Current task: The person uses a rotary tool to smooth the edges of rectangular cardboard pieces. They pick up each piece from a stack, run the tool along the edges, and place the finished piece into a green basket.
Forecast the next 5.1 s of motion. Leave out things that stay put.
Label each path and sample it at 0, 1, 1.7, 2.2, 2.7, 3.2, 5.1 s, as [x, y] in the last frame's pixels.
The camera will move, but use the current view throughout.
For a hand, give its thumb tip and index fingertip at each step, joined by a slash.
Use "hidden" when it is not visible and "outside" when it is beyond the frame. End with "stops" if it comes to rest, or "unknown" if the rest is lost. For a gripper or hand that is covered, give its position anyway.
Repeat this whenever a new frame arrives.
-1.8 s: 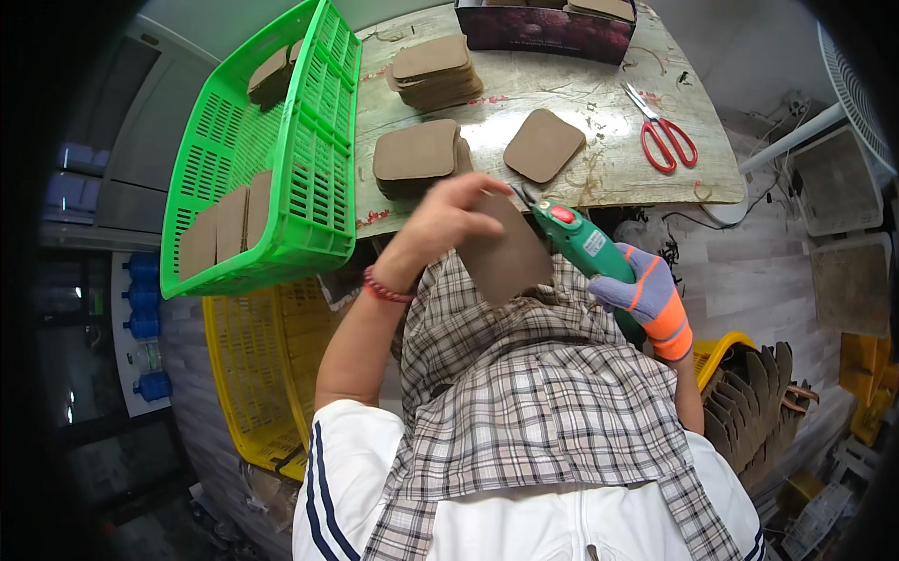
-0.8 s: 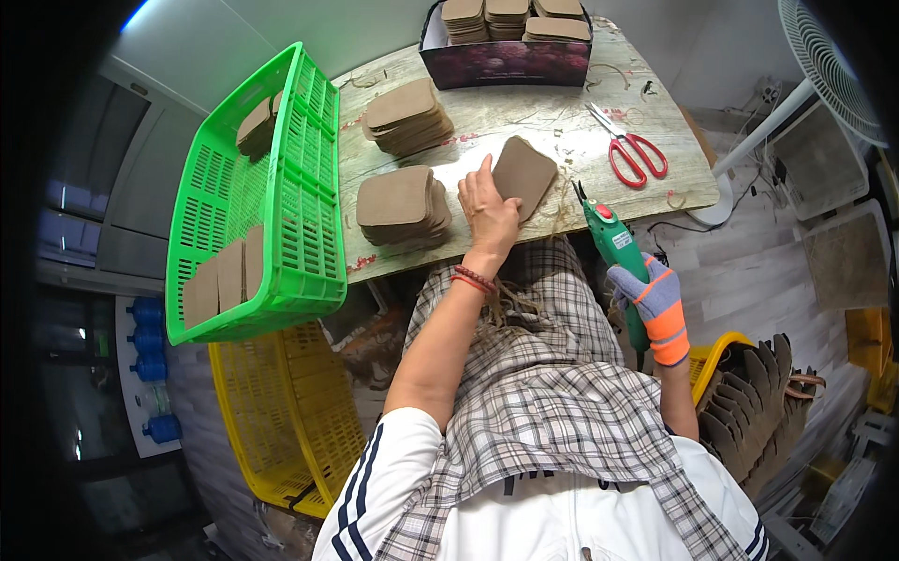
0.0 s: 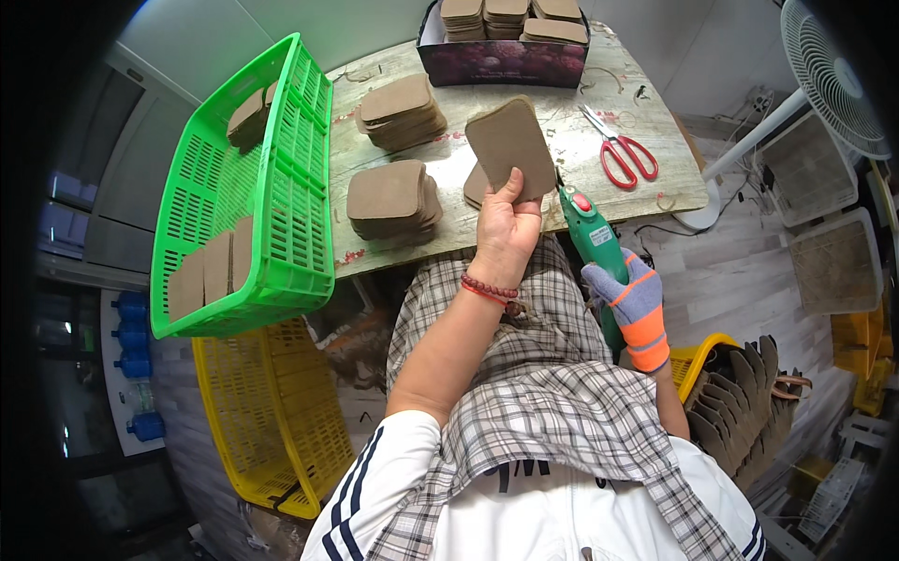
green electric cutter: [596, 241] [599, 258] [581, 267] [567, 278] [575, 263] [600, 249] [601, 252]
brown cardboard piece: [510, 147] [505, 222] [476, 236] [485, 265] [422, 213] [385, 185] [385, 185]
brown cardboard piece: [476, 185] [476, 185] [476, 185] [476, 185] [476, 185] [509, 170] [501, 202]
left hand: [514, 170]/[503, 155] [485, 230]/[491, 207] [461, 221]/[454, 204] [484, 247]/[487, 229] [405, 203]/[401, 173] [489, 188]/[485, 159] [484, 217]/[484, 194]
right hand: [586, 270]/[597, 263] [596, 292]/[602, 275] [587, 299]/[589, 289] [573, 309]/[576, 297] [578, 298]/[581, 282] [599, 279]/[603, 271] [600, 286]/[606, 273]

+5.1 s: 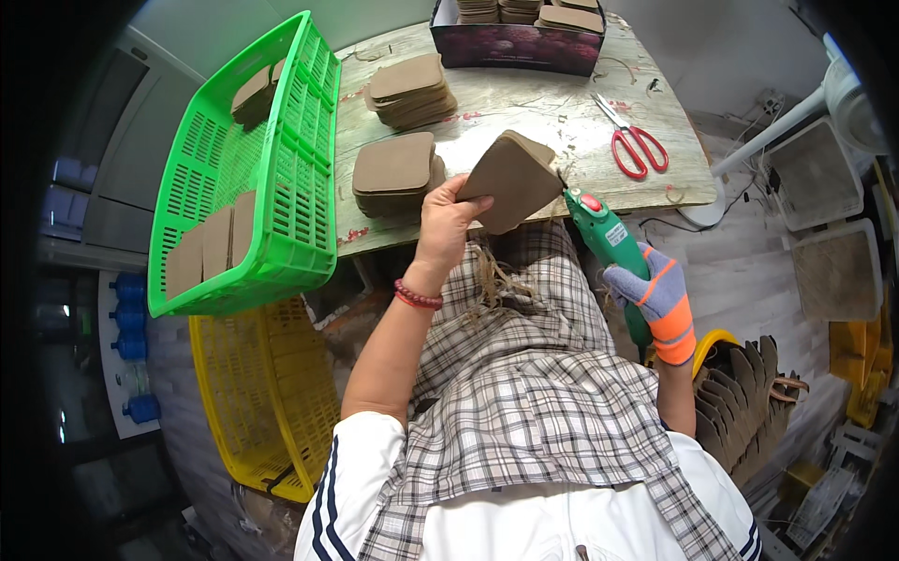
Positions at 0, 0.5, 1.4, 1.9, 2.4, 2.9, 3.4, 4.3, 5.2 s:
green electric cutter: [610, 238] [590, 242] [585, 254] [596, 242] [590, 251] [563, 271] [547, 269] [616, 232] [599, 232]
brown cardboard piece: [510, 184] [519, 239] [483, 205] [488, 207] [480, 214] [457, 231] [474, 274] [389, 162] [389, 162]
brown cardboard piece: [535, 149] [535, 149] [535, 149] [535, 149] [535, 149] [535, 149] [535, 149] [522, 158] [513, 131]
left hand: [492, 198]/[493, 175] [491, 241]/[500, 218] [464, 218]/[470, 195] [468, 216]/[463, 197] [458, 203]/[453, 190] [445, 212]/[449, 200] [474, 254]/[488, 223] [506, 180]/[498, 144] [519, 151]/[511, 139]
right hand: [608, 273]/[613, 261] [593, 276]/[596, 261] [585, 292]/[593, 264] [593, 279]/[601, 260] [590, 288]/[594, 268] [568, 311]/[575, 278] [555, 311]/[558, 272] [611, 263]/[617, 253] [591, 261]/[600, 253]

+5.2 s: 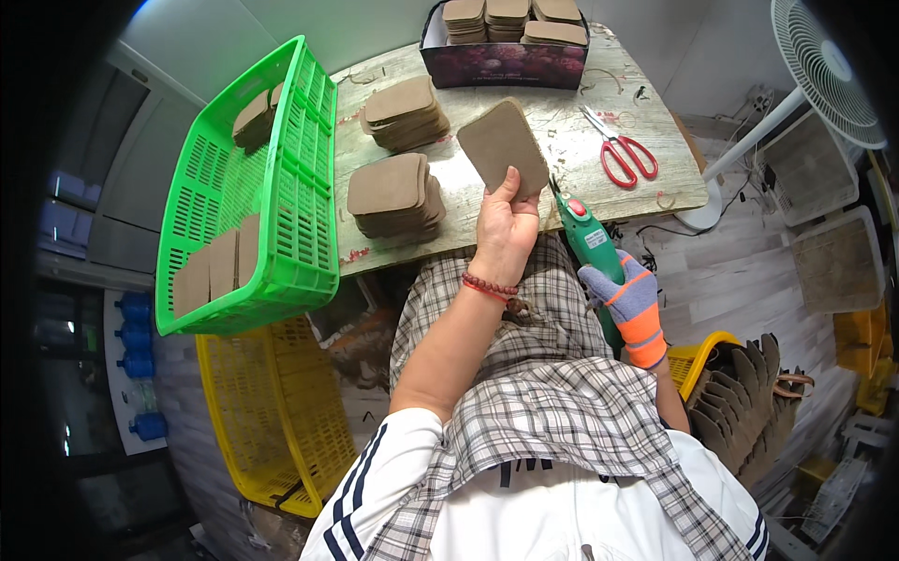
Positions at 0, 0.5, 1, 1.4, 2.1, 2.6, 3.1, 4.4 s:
green electric cutter: [591, 243] [604, 230] [605, 246] [592, 260] [579, 268] [562, 277] [581, 254] [586, 219]
brown cardboard piece: [503, 149] [535, 181] [507, 195] [497, 216] [472, 233] [481, 266] [475, 239] [395, 191]
left hand: [510, 168]/[502, 157] [537, 202]/[528, 187] [495, 211]/[493, 188] [482, 228]/[487, 204] [453, 223]/[451, 208] [477, 250]/[483, 234] [455, 237]/[452, 223] [381, 198]/[373, 155]
right hand: [584, 272]/[594, 263] [596, 261]/[603, 253] [606, 279]/[611, 270] [589, 294]/[598, 272] [583, 302]/[585, 288] [568, 314]/[571, 294] [577, 288]/[585, 271] [585, 248]/[589, 238]

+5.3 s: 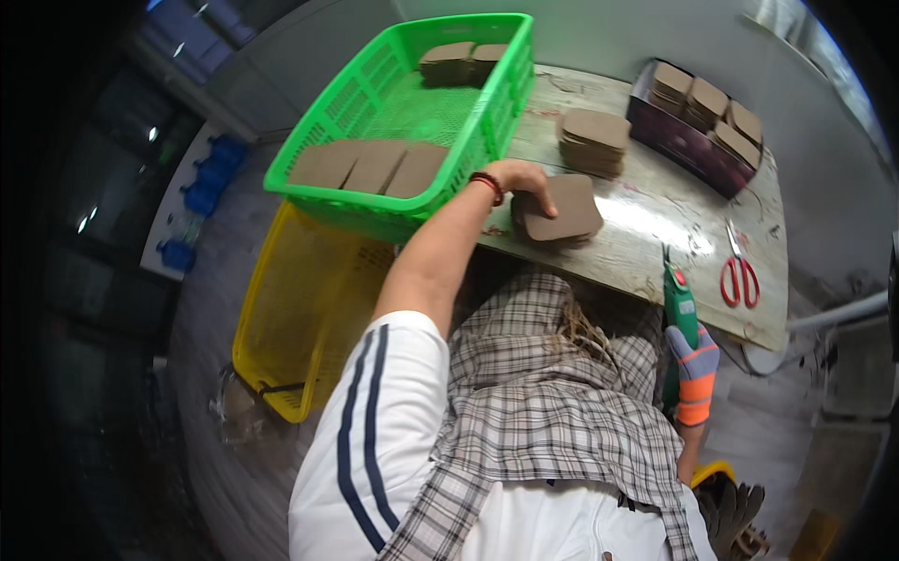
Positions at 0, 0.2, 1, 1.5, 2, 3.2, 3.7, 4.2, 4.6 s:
green electric cutter: [681, 309] [679, 310] [671, 301] [668, 280] [654, 253] [640, 248] [649, 245] [653, 247] [667, 252]
stack of brown cardboard pieces: [558, 210] [568, 218] [578, 231] [608, 222] [602, 219] [600, 216] [607, 225] [609, 224] [617, 219]
left hand: [553, 217]/[542, 203] [558, 221]/[550, 211] [570, 235]/[577, 203] [587, 251]/[605, 172] [586, 258]/[589, 177] [590, 247]/[602, 171] [593, 252]/[614, 187] [591, 250]/[616, 184] [599, 242]/[616, 184]
right hand: [672, 331]/[678, 325] [670, 331]/[675, 326] [661, 320]/[665, 317] [655, 295]/[664, 300] [634, 265]/[651, 270] [630, 257]/[644, 266] [640, 255]/[654, 263] [643, 260]/[656, 265] [652, 264]/[662, 271]

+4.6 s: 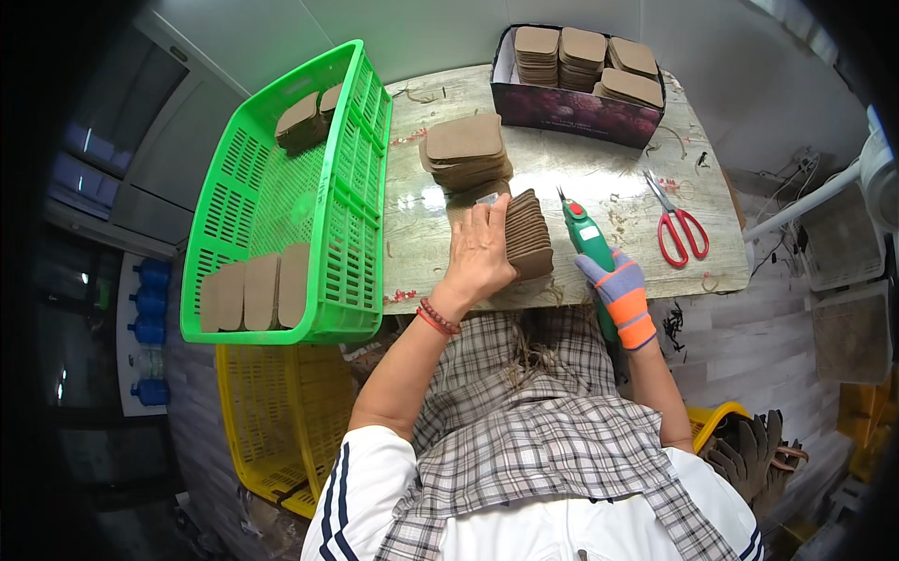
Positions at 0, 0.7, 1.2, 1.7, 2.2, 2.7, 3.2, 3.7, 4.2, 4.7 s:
stack of brown cardboard pieces: [517, 238] [461, 276] [252, 198] [310, 205] [315, 211] stops
brown cardboard piece with white label: [478, 198] [478, 198] [478, 198] [478, 198] [478, 198] [478, 198] [501, 222] [370, 179] [323, 199] [312, 211]
left hand: [510, 263]/[504, 197] [512, 272]/[492, 198] [277, 165]/[289, 161] [332, 188]/[341, 193] [337, 207]/[346, 214] [325, 199]/[318, 200] [486, 225]/[494, 208] [373, 182]/[369, 144] [325, 188]/[322, 194] [333, 112]/[324, 105]
right hand: [576, 262]/[591, 259] [604, 252]/[611, 257] [606, 251]/[614, 257] [603, 261]/[611, 268] [601, 261]/[608, 265] [597, 258]/[607, 261] stops

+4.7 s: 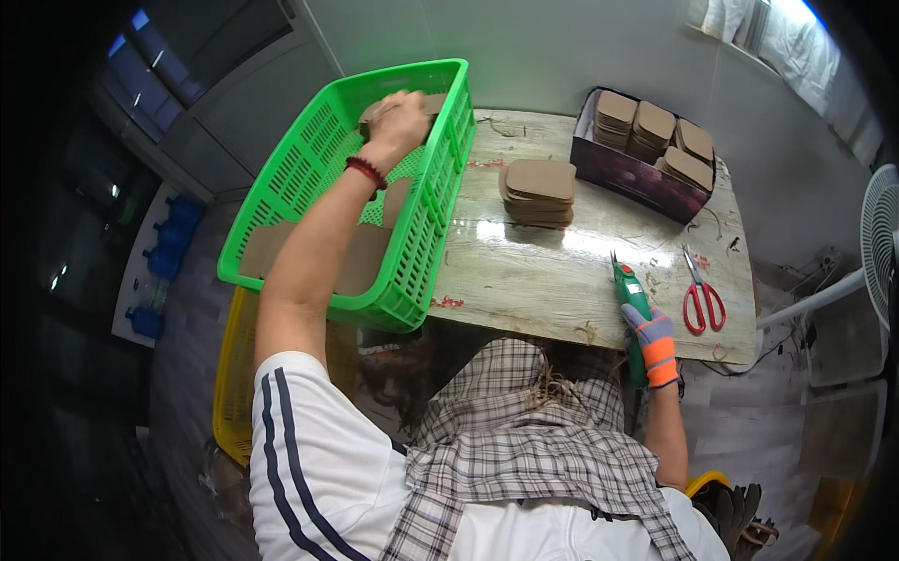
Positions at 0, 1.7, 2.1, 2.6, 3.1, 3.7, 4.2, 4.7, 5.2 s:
green electric cutter: [632, 295] [646, 337] [653, 341] [671, 334] [652, 363] [630, 362] [607, 376] [601, 358] [638, 362]
brown cardboard piece: hidden [583, 219] [597, 235] [610, 278] [576, 285] [545, 310] [534, 334] [527, 326] [487, 278]
left hand: [431, 120]/[422, 110] [584, 244]/[576, 227] [598, 260]/[592, 240] [604, 299]/[602, 278] [556, 296]/[567, 271] [528, 307]/[531, 288] [531, 319]/[536, 300] [514, 317]/[517, 274] [552, 254]/[532, 224]
right hand: [625, 307]/[632, 315] [633, 366]/[642, 354] [636, 371]/[646, 357] [656, 366]/[661, 355] [648, 394]/[657, 371] [628, 394]/[633, 380] [606, 407]/[613, 387] [597, 391]/[603, 370] [631, 388]/[637, 377]

